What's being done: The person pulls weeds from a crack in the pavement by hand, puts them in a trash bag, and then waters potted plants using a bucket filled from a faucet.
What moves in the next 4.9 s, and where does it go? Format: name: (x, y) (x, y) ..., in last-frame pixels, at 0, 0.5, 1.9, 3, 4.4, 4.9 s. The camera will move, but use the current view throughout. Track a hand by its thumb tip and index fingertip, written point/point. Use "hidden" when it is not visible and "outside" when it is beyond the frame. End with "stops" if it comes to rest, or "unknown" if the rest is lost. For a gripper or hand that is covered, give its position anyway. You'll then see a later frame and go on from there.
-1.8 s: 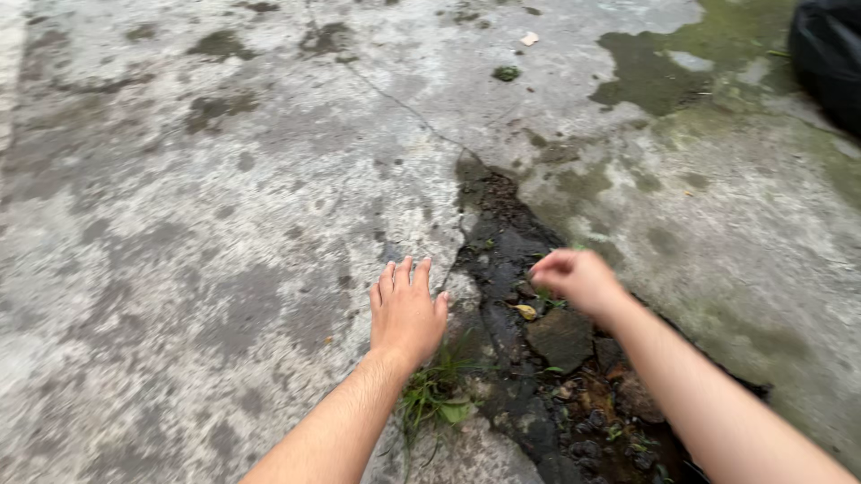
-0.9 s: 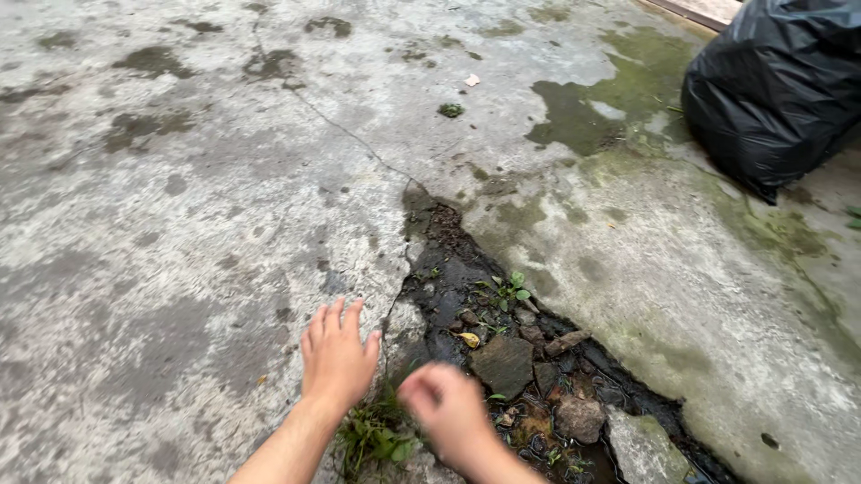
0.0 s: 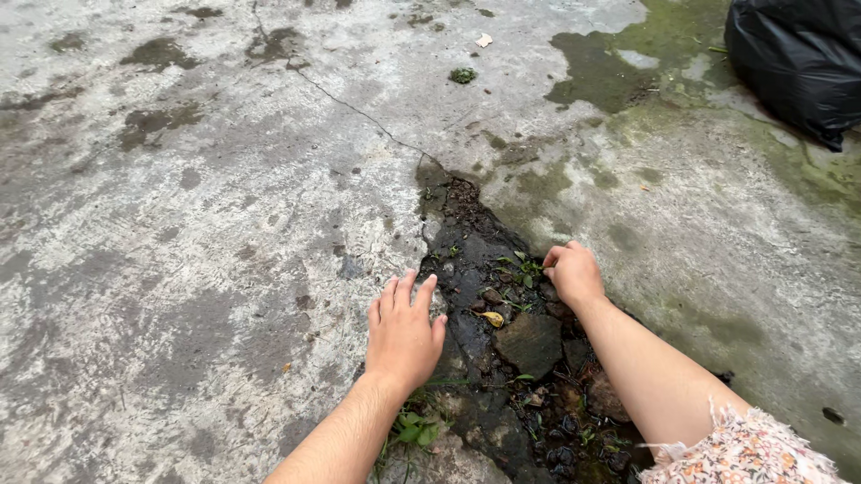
small yellow leaf: (492, 319) (492, 319) (493, 319) (442, 367) (380, 409) (380, 409)
left hand: (438, 318)/(428, 276) (436, 319)/(423, 277) (411, 335)/(396, 297) (364, 351)/(350, 314) (522, 395)/(511, 359) (517, 396)/(513, 380)
right hand: (547, 276)/(546, 266) (528, 279)/(521, 257) (501, 334)/(499, 331) (447, 377)/(444, 372) (608, 469)/(616, 449) (587, 452)/(594, 442)

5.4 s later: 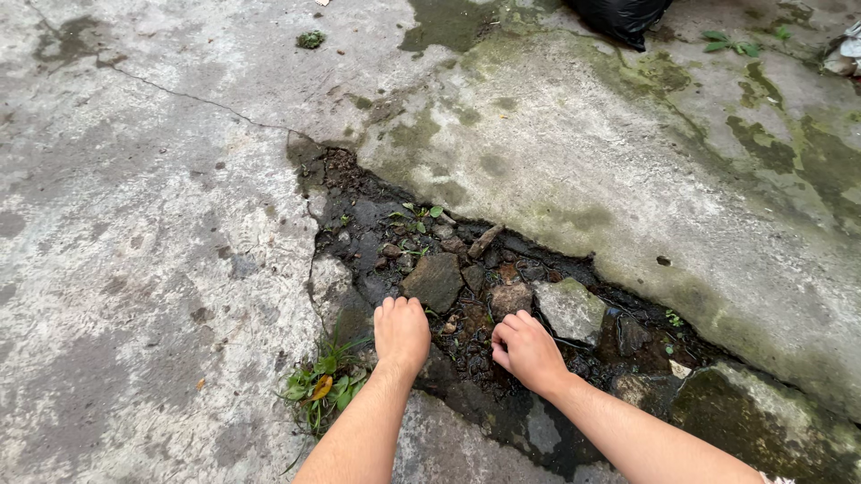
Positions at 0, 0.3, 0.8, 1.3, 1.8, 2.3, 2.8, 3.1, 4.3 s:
bunch of green weeds: (321, 384) (321, 384) (321, 384) (321, 384) (293, 403) (317, 360) (373, 63) hidden hidden
left hand: (409, 318)/(412, 313) (382, 291)/(383, 294) (271, 391)/(268, 361) (251, 381)/(253, 383) (222, 373)/(246, 387) (217, 366)/(249, 381) (70, 93)/(140, 158) unknown
right hand: (497, 348)/(501, 345) (474, 331)/(481, 329) (315, 405)/(321, 390) (283, 397)/(277, 335) (286, 455)/(272, 386) (323, 378)/(303, 371) (314, 29)/outside unknown

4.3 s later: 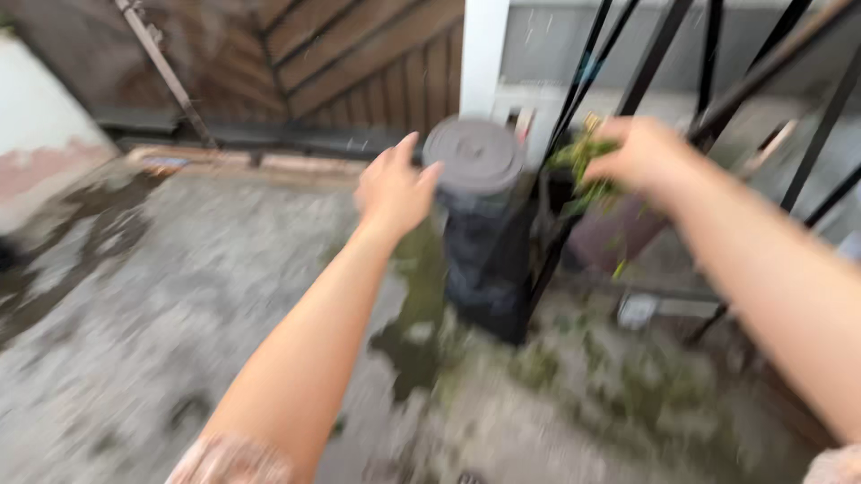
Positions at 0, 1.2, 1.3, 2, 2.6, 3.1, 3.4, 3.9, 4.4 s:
bunch of green weeds: (587, 167) (532, 216) (530, 218) (515, 233) hidden hidden hidden hidden hidden
black trash bag: (487, 262) (499, 282) (498, 281) (514, 256) (502, 206) hidden hidden hidden hidden
left hand: (435, 170)/(412, 139) (475, 228)/(477, 230) (478, 226)/(480, 228) (483, 207)/(493, 195) (521, 170)/(524, 148) (775, 229)/(803, 205) outside outside unknown
right hand: (595, 181)/(594, 158) (529, 204)/(529, 195) (527, 207)/(526, 198) (515, 219)/(505, 207) (562, 179)/(568, 168) (845, 285)/(852, 288) outside unknown

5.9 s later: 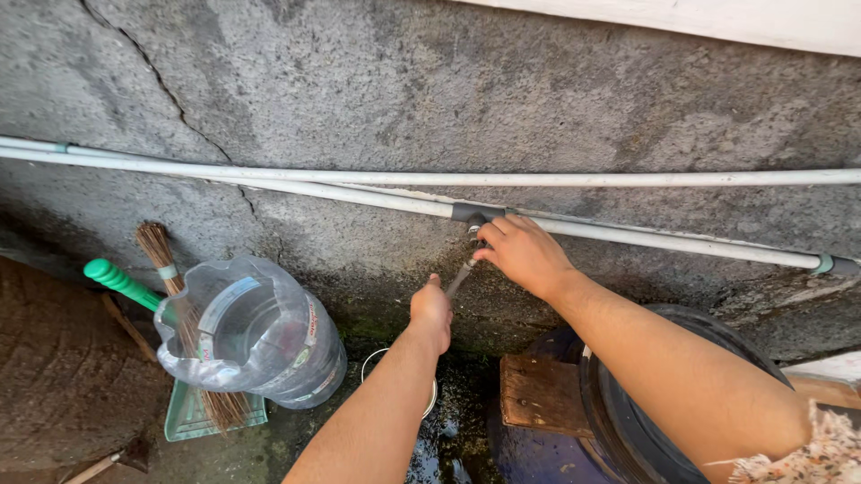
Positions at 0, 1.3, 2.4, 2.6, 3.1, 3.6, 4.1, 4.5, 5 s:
white plastic bucket: (410, 387) (391, 383) (357, 452) outside hidden hidden hidden hidden hidden
left hand: (433, 275)/(449, 289) (361, 376)/(352, 380) (347, 436)/(338, 429) outside unknown
right hand: (475, 258)/(485, 239) (405, 361)/(417, 341) (361, 438)/(363, 427) outside/(297, 483) unknown

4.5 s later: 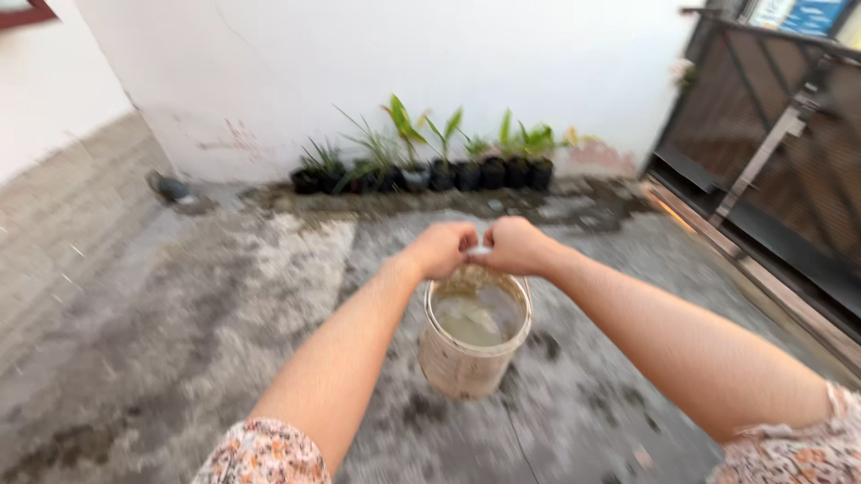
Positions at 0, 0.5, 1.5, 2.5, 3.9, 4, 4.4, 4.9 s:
white plastic bucket: (472, 332) (440, 205) (416, 64) (429, 120) (438, 161) stops
left hand: (470, 256)/(473, 246) (439, 159)/(436, 162) (418, 34)/(415, 38) (435, 102)/(433, 107) (428, 152)/(428, 154) stops
right hand: (469, 262)/(502, 258) (430, 137)/(439, 127) (412, 20)/(415, 21) (438, 139)/(438, 140) (442, 167)/(442, 171) stops

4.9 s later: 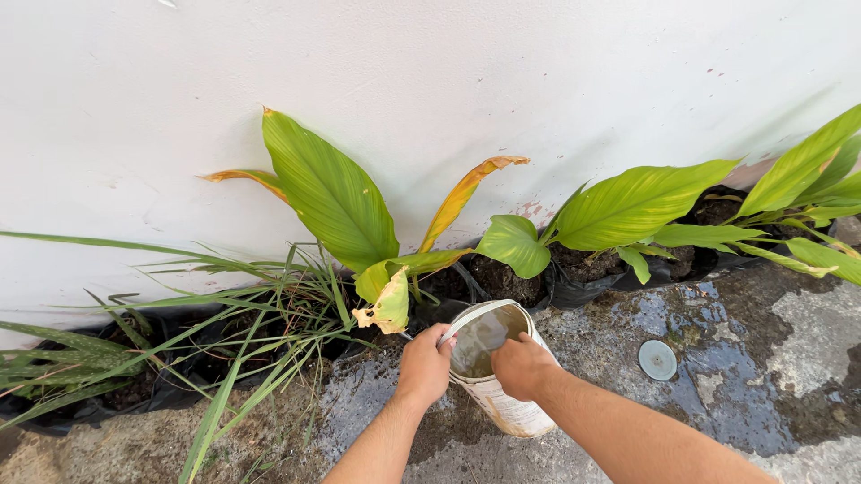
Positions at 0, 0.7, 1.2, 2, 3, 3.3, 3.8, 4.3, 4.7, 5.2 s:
white plastic bucket: (498, 367) (563, 341) (590, 329) (591, 309) (581, 308) (569, 305) (573, 320) (601, 323) (600, 323) (607, 322)
left hand: (452, 340)/(453, 331) (530, 302)/(528, 296) (527, 299)/(529, 297) (541, 287)/(540, 278) (479, 341)/(473, 334) (463, 339)/(454, 335) (460, 307)/(461, 307) (456, 279)/(457, 284) (472, 242)/(462, 233) (471, 250)/(458, 255)
right hand: (513, 375)/(508, 367) (569, 368)/(572, 357) (592, 354)/(602, 343) (590, 334)/(605, 325) (585, 328)/(593, 322) (573, 324)/(582, 320) (582, 316)/(587, 303) (595, 295)/(627, 302) (594, 295)/(623, 306) (606, 286)/(639, 298)

